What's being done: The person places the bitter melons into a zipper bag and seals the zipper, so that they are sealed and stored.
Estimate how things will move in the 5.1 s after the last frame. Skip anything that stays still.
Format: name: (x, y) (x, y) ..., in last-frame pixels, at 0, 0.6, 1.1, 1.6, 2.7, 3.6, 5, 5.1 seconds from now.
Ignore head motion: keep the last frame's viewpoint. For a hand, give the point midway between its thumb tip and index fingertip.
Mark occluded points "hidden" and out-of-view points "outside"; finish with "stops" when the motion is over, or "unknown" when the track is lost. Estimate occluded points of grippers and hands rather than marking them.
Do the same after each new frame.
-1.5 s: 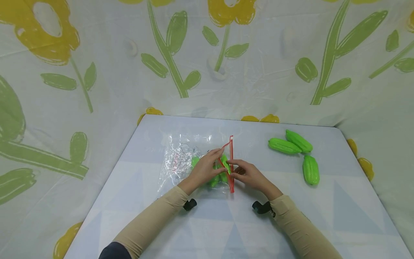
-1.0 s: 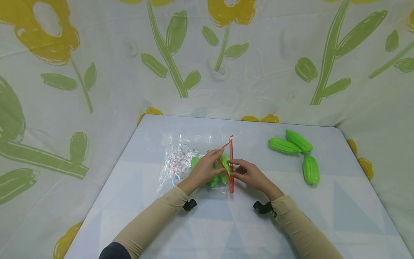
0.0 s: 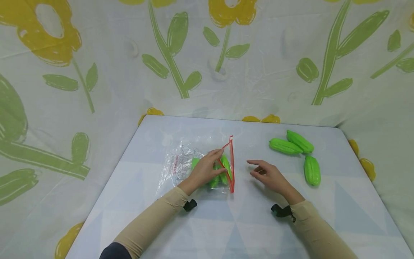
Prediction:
green bitter melon: (312, 170) (312, 170) (312, 170) (312, 170) (311, 170) (301, 170) (278, 167) (276, 167)
right hand: (248, 168) (264, 167) (279, 166) (294, 166) (313, 169) (302, 170) (277, 168) (276, 168)

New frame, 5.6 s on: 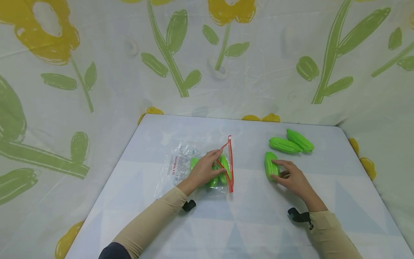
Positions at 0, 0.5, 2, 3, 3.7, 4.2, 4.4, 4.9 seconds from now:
green bitter melon: (272, 166) (270, 166) (264, 167) (254, 167) (249, 168) (243, 168) (241, 169) (236, 170)
right hand: (271, 169) (269, 169) (264, 168) (255, 170) (250, 171) (245, 173) (243, 174) (238, 175)

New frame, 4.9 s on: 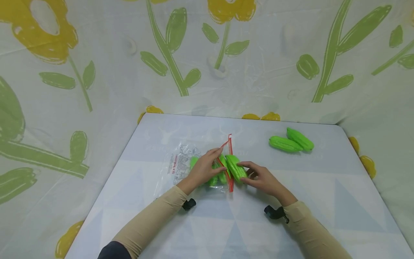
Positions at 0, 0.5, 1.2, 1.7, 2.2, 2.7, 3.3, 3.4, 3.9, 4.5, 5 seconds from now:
green bitter melon: (236, 169) (232, 168) (230, 166) (229, 166) (226, 167) (224, 169) stops
right hand: (238, 173) (234, 173) (231, 171) (231, 170) (229, 171) (228, 169) (228, 171) (228, 171) (231, 170) (237, 168) (245, 166)

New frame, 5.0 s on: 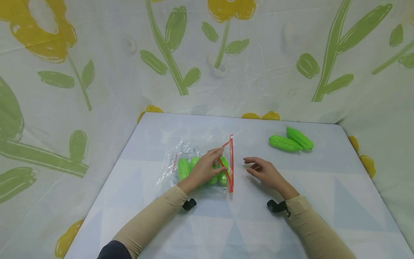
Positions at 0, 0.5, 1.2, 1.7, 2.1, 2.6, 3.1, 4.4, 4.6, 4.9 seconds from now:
right hand: (244, 166) (252, 163) (261, 159) (268, 155) (273, 151) (281, 146) (287, 143) (284, 145) stops

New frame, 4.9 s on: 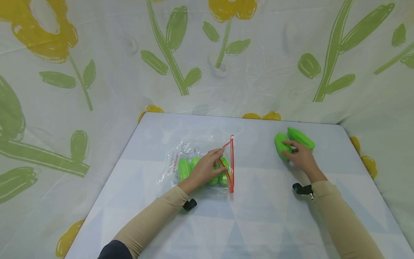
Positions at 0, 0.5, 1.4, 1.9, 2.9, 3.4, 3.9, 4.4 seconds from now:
green bitter melon: (283, 147) (280, 153) (273, 161) (270, 165) (269, 165) (268, 165) (266, 165) (262, 165)
right hand: (282, 147) (279, 153) (272, 163) (269, 165) (269, 165) (268, 165) (266, 166) (262, 167)

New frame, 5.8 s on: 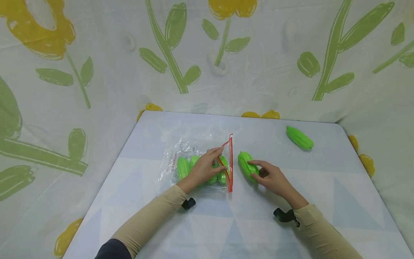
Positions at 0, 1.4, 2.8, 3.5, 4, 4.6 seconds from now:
green bitter melon: (248, 168) (237, 173) (232, 167) (229, 167) (228, 167) (224, 167)
right hand: (248, 170) (238, 178) (232, 169) (230, 167) (228, 166) (226, 166)

